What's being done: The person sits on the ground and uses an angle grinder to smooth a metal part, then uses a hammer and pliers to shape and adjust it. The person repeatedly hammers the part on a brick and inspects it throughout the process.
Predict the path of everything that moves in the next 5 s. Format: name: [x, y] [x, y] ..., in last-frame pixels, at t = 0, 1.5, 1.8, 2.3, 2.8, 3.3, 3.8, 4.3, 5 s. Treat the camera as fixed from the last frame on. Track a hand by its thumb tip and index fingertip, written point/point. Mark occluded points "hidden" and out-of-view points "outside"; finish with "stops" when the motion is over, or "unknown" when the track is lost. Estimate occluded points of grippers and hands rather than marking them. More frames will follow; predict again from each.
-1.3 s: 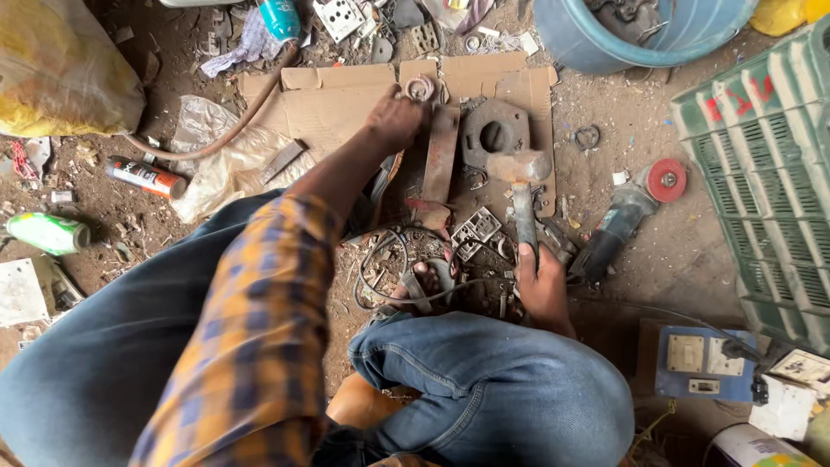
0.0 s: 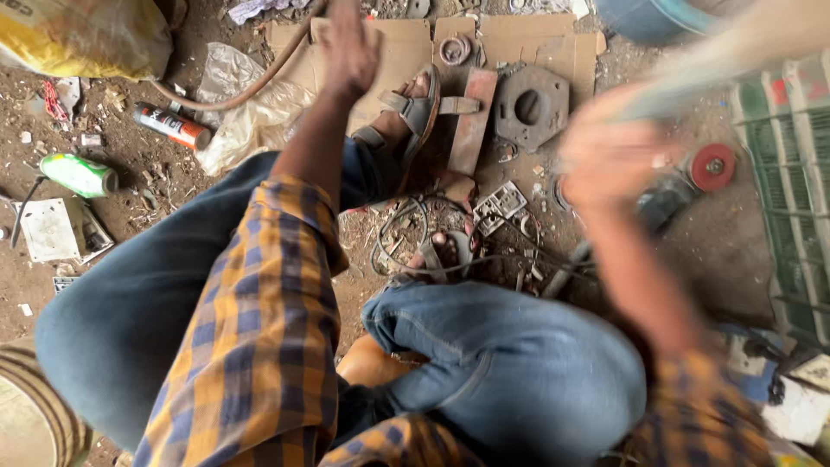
metal hammer: [687, 80] [509, 173] [644, 97] [521, 158] [554, 165] [562, 179] [558, 161] [546, 177] [547, 165]
curved metal brake shoe: [447, 105] [447, 105] [447, 105] [447, 105] [447, 105] outside [578, 104] [423, 221] [424, 117]
left hand: [380, 36]/outside [358, 93]/[314, 51] [360, 92]/[321, 48] [393, 107]/[361, 60] [479, 43]/[491, 15] [535, 0]/outside [472, 61]/[507, 48] [433, 127]/[455, 134] [440, 134]/[443, 120]
right hand: [537, 164]/[550, 177] [509, 207]/[520, 213] [570, 159]/[586, 168] [527, 210]/[541, 211] [544, 204]/[553, 213] [543, 209]/[552, 214] [542, 193]/[551, 198] [533, 209]/[545, 215] [535, 209]/[541, 222]

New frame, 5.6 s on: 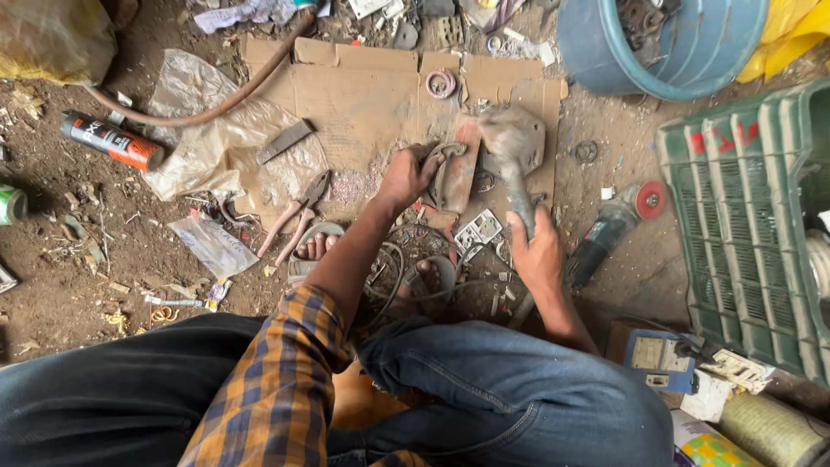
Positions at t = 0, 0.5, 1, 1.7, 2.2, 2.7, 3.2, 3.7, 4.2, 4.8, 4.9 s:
metal hammer: [512, 171] [528, 170] [507, 175] [518, 220] [528, 207] [501, 186] [528, 166] [516, 179] [524, 183] [527, 175] [487, 183]
curved metal brake shoe: [438, 169] [432, 162] [431, 161] [441, 155] stops
left hand: [440, 158]/[436, 142] [433, 153]/[429, 139] [429, 152]/[429, 145] [433, 158]/[431, 146] [446, 158]/[428, 140] [447, 170]/[448, 136] [378, 105]/[365, 80] [389, 116]/[373, 90] [435, 163]/[437, 139] [429, 162]/[431, 141] [428, 158]/[432, 140]
right hand: [510, 215]/[524, 219] [518, 218]/[529, 220] [507, 224]/[518, 233] [516, 267]/[520, 278] [532, 266]/[531, 274] [515, 237]/[523, 241] [538, 226]/[550, 230] [524, 234]/[531, 235] [532, 245]/[539, 246] [519, 234]/[525, 239] [497, 233]/[504, 240]

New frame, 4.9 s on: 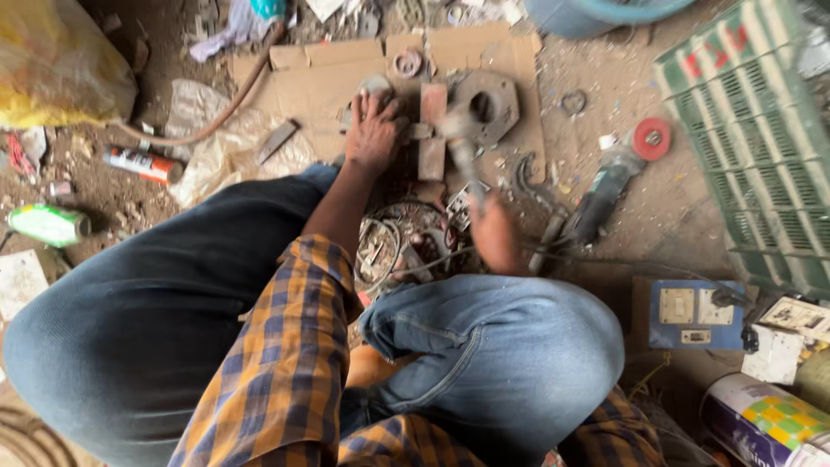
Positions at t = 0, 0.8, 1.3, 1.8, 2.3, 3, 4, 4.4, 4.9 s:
metal hammer: [464, 156] [471, 226] stops
curved metal brake shoe: [414, 131] [422, 107] [449, 128] [464, 158] [412, 167] [305, 169] [352, 98] [363, 92] [368, 105]
pink-handled pliers: [297, 211] [297, 211] [297, 211] [297, 211] [297, 211] hidden [472, 102] [467, 65] [447, 77]
left hand: [404, 140]/[406, 123] [421, 100]/[421, 87] [446, 112]/[454, 124] [459, 142]/[464, 148] [407, 155]/[404, 169] [289, 144]/[299, 153] [339, 55]/[356, 66] [351, 49]/[370, 64] [359, 55]/[375, 74]
right hand: [472, 197]/[484, 206] [496, 145]/[498, 138] [574, 124]/[572, 122] [523, 144]/[527, 123] [439, 178]/[441, 163] [318, 199]/[326, 196] [493, 143]/[474, 102] [495, 113]/[475, 96] [484, 110]/[465, 83]

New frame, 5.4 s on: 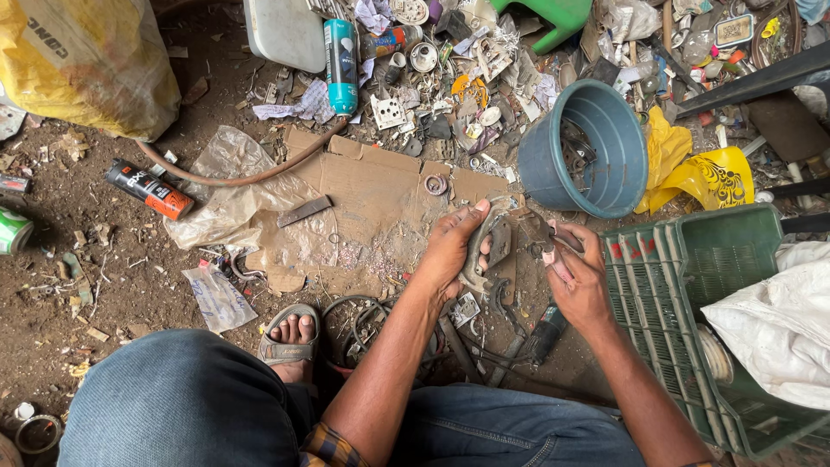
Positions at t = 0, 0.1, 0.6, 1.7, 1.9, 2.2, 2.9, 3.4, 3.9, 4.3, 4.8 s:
curved metal brake shoe: [476, 244] [476, 245] [481, 250] [472, 227] [463, 223] [455, 234] [435, 237] [353, 211] [350, 208] [360, 219] [372, 234]
pink-handled pliers: [547, 240] [547, 239] [540, 248] [508, 258] [502, 246] [515, 251] [500, 259] [484, 262] [498, 234] [568, 178] [556, 208]
left hand: [484, 204]/[489, 222] [486, 205]/[491, 225] [488, 212]/[493, 230] [468, 221]/[476, 229] [464, 224]/[461, 220] [449, 209]/[459, 222] [423, 201]/[441, 216] [334, 189]/[350, 195] [332, 192]/[347, 204] [351, 198]/[359, 214] [369, 218]/[372, 226]
right hand: [547, 261]/[546, 238] [546, 260]/[546, 237] [537, 261]/[555, 237] [520, 280]/[521, 269] [512, 282]/[512, 276] [521, 286]/[514, 275] [519, 295]/[499, 268] [505, 294]/[493, 289] [526, 273]/[507, 239] [550, 205]/[541, 194] [534, 246]/[525, 232]

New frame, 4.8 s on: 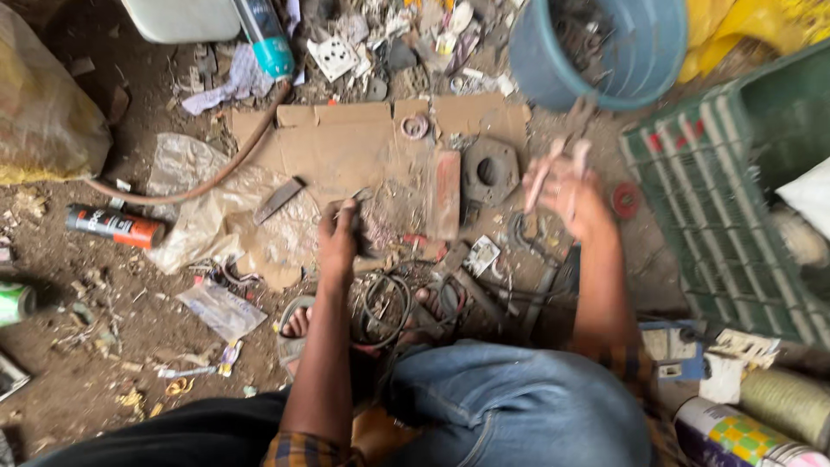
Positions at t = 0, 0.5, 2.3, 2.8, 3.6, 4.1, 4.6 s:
curved metal brake shoe: [358, 221] [403, 233] hidden hidden [389, 216] [406, 230] [417, 229]
pink-handled pliers: [565, 153] [494, 271] hidden [634, 286] [522, 252] [511, 256] [518, 258]
left hand: [348, 204]/[356, 210] [402, 209]/[406, 216] [575, 199]/[568, 193] unknown
right hand: [557, 183]/[543, 168] [495, 290]/[494, 270] [784, 375]/[728, 345] [629, 295]/[602, 273] [537, 281]/[538, 277] [517, 283]/[526, 271] [481, 296]/[489, 293]

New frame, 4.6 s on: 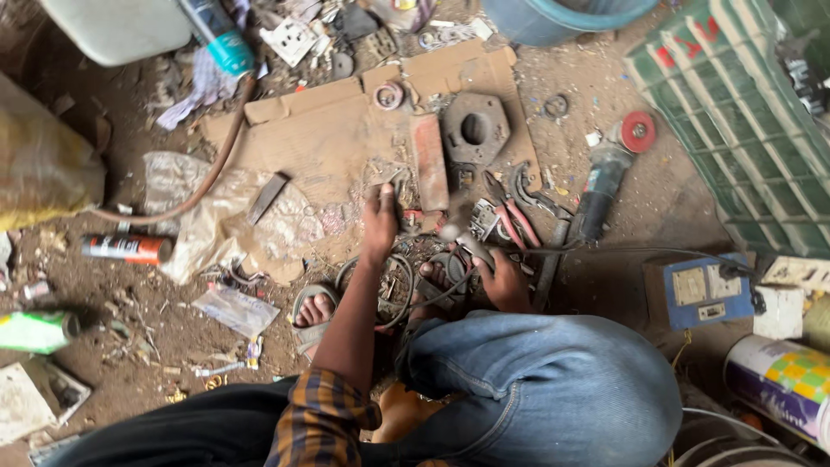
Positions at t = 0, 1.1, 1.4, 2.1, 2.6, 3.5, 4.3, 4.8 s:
metal hammer: [468, 244] [450, 190] [472, 203] [454, 178] [466, 198] [479, 210] [488, 290] [488, 290]
curved metal brake shoe: [393, 201] [409, 194] [404, 226] [412, 198] [404, 206] [402, 199] [413, 204] [435, 182]
left hand: [387, 187]/[397, 187] [402, 189]/[394, 189] [400, 220]/[391, 212] [406, 197]/[397, 196] [395, 200]/[392, 200] [386, 198]/[397, 194] [431, 207]/[394, 182] [433, 220]/[431, 198]
right hand: [476, 260]/[485, 256] [464, 225]/[473, 216] [480, 233]/[490, 238] [468, 220]/[474, 224] [485, 230]/[486, 232] [484, 232]/[499, 218] [428, 242]/[435, 216] [444, 207]/[451, 183]

